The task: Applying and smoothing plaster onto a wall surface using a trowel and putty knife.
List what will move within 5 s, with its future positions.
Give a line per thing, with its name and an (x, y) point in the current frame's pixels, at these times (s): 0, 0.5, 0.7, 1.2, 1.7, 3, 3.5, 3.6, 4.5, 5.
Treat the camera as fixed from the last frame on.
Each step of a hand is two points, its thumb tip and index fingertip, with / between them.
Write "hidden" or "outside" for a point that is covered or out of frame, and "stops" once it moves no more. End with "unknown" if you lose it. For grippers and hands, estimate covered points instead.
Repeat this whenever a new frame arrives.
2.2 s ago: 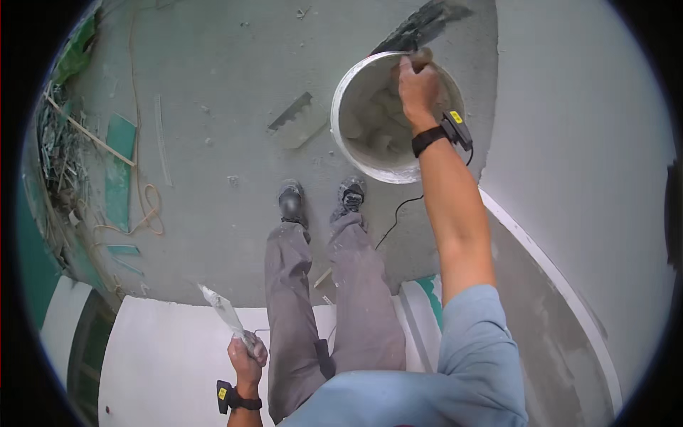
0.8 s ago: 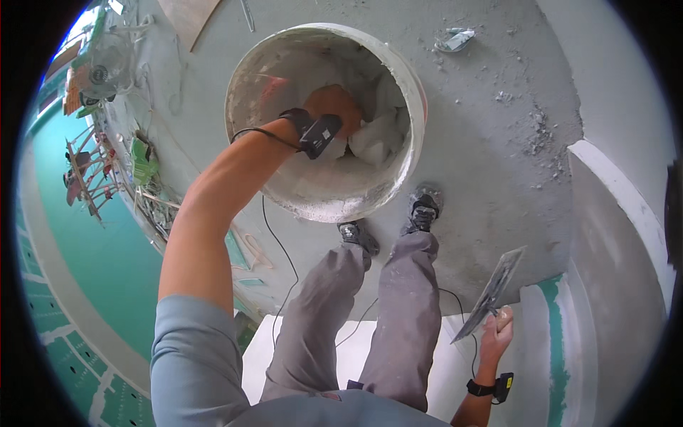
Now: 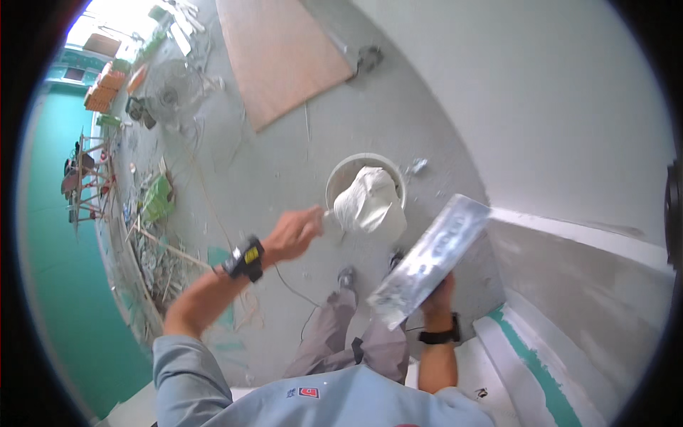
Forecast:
rectangular steel trowel with wooden handle: (429, 260) (316, 275) (334, 301) (421, 383) hidden (554, 259) (576, 301) (608, 343) (584, 414) hidden
plaster-covered putty knife: (352, 210) (269, 297) (233, 289) (397, 314) (463, 261) (384, 271) (491, 277) (537, 299) (629, 374) (616, 219)
left hand: (319, 226)/(324, 221) (234, 287)/(206, 283) (218, 292)/(183, 287) (362, 304)/(358, 334) (433, 274)/(422, 298) (359, 290)/(357, 314) (462, 310)/(458, 307) (504, 324)/(497, 316) (577, 394)/(608, 370) (570, 216)/(594, 198)
right hand: (446, 264)/(433, 249) (338, 286)/(303, 253) (368, 328)/(334, 291) (441, 395)/(426, 359) unknown

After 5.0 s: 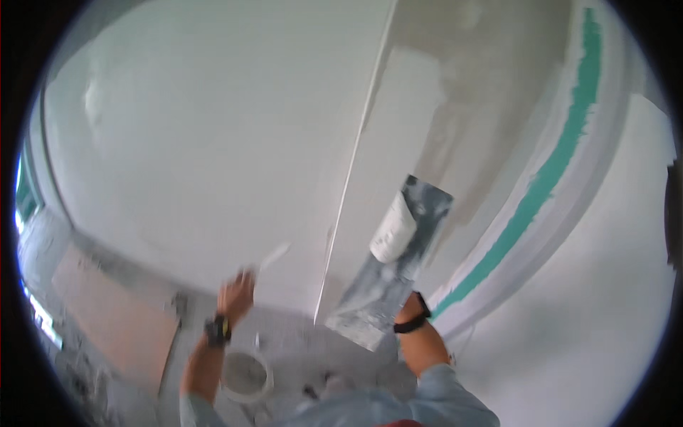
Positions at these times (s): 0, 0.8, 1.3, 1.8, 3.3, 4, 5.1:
rectangular steel trowel with wooden handle: (392, 262) outside (428, 27) (383, 149) (402, 199) (402, 74) (333, 285)
plaster-covered putty knife: (268, 259) (268, 207) (269, 196) (260, 207) (333, 248) (279, 258) (251, 303)
left hand: (250, 283)/(250, 269) (269, 232)/(270, 231) (266, 219)/(269, 224) (254, 226)/(257, 231) (316, 260)/(317, 279) (276, 270)/(283, 285) (252, 312)/(262, 319)
right hand: (395, 250)/(378, 241) outside (447, 20)/(447, 19) (390, 152)/(395, 154) (393, 199)/(388, 192) (420, 74)/(428, 71) (341, 285)/(344, 282)

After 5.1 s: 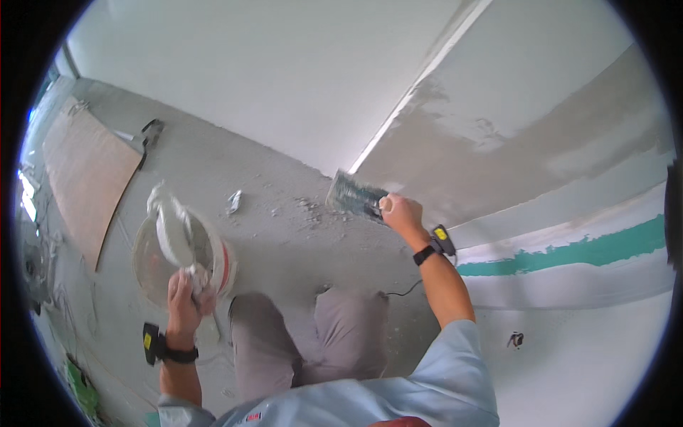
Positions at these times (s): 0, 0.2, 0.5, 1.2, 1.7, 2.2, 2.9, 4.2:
rectangular steel trowel with wooden handle: (370, 202) (376, 171) (340, 168) (445, 28) (391, 107) (283, 170) (288, 200) (285, 251)
plaster-covered putty knife: (180, 241) (166, 232) (139, 264) (131, 276) (132, 285) (168, 243) (154, 237) (166, 218)
left hand: (179, 268)/(201, 281) (162, 267)/(182, 274) (147, 287)/(165, 290) (141, 300)/(157, 300) (142, 308)/(158, 310) (165, 272)/(182, 271) (142, 258)/(141, 267) (147, 241)/(152, 245)
right hand: (385, 206)/(391, 203) (386, 192)/(382, 185) (355, 186)/(356, 173) (393, 9)/(411, 17) (355, 87)/(366, 94) (298, 168)/(314, 160) (313, 220)/(307, 212) (269, 276)/(268, 261)

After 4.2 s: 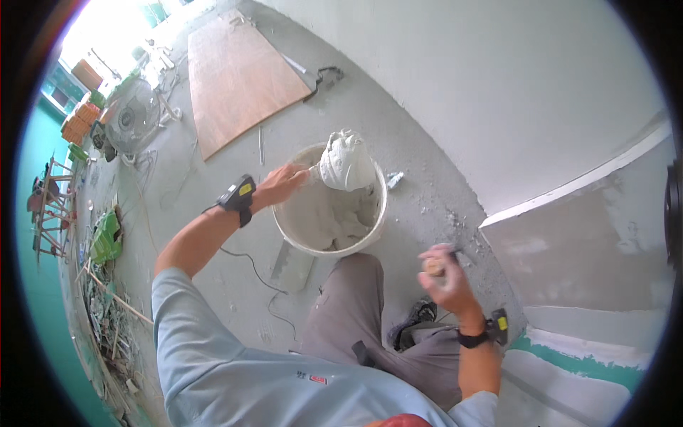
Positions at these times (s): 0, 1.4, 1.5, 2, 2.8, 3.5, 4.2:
rectangular steel trowel with wooden handle: (454, 259) (557, 284) (562, 290) (481, 279) (496, 261) (618, 234) (527, 275)
plaster-covered putty knife: (337, 168) (427, 181) (433, 206) (395, 233) (393, 224) (418, 226) (407, 229)
left hand: (305, 176)/(304, 183) (408, 213)/(411, 197) (413, 232)/(414, 223) (388, 253)/(385, 252) (389, 246)/(386, 250) (407, 242)/(402, 244) (396, 251)/(394, 247)
right hand: (427, 274)/(430, 261) (551, 291)/(572, 267) (548, 294)/(564, 276) (470, 284)/(475, 275) (482, 272)/(487, 269) (598, 256)/(602, 253) (514, 285)/(524, 277)

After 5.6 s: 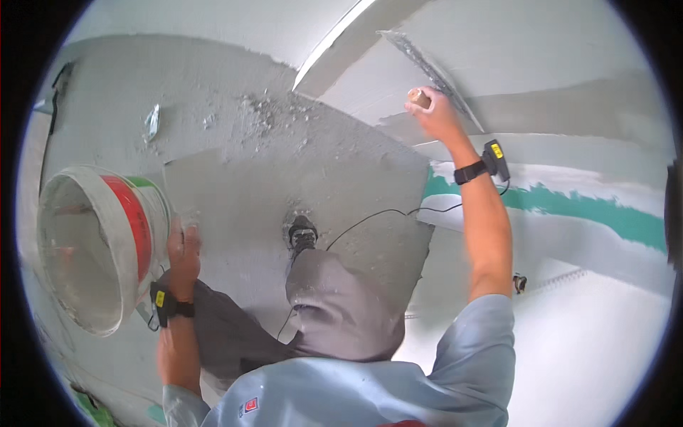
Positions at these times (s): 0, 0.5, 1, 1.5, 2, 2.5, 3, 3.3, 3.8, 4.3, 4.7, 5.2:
rectangular steel trowel with wooden handle: (434, 78) hidden hidden (274, 169) (243, 381) (389, 155) (337, 131) (332, 112) (351, 95) (464, 21) outside hidden
plaster-covered putty knife: (186, 192) (163, 196) (138, 201) hidden (76, 365) (158, 111) (155, 187) (152, 185) (155, 188) (185, 195) (188, 188) (225, 107)
left hand: (187, 227)/(191, 218) (170, 252)/(188, 248) (98, 323)/(137, 292) unknown

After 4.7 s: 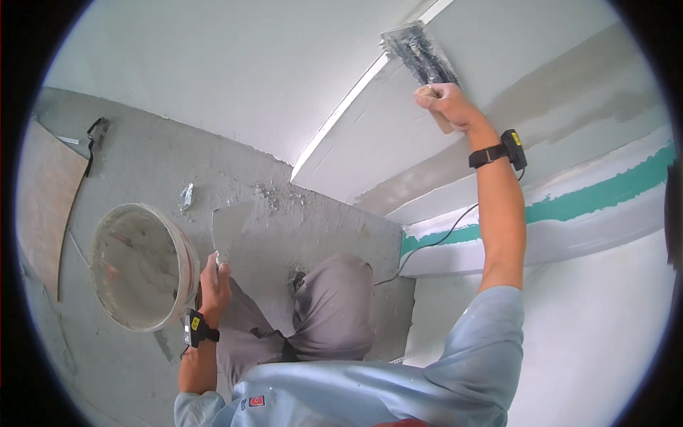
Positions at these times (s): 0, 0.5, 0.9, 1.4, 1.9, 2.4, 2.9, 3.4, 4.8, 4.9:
rectangular steel trowel with wooden handle: (425, 70) (531, 59) (377, 144) (399, 199) (319, 196) (335, 179) (449, 60) outside outside (181, 104)
plaster-covered putty knife: (228, 231) (261, 183) (329, 205) (172, 183) (133, 247) (141, 263) (163, 249) (177, 233) (224, 220) (193, 192)
left hand: (223, 264)/(220, 255) (246, 231)/(250, 231) (304, 229)/(308, 244) (168, 222)/(188, 236) (148, 271)/(159, 268) (151, 278)/(165, 283) (159, 279)/(178, 283) (166, 273)/(188, 275) (182, 267)/(207, 263) (182, 244)/(204, 252)
right hand: (417, 101)/(420, 100) (530, 91)/(537, 91) (399, 167)/(394, 162) (397, 212)/(398, 206) (318, 207)/(320, 206) (331, 187)/(334, 184) (455, 71)/(450, 67) outside outside/(218, 1) (237, 148)/(226, 139)

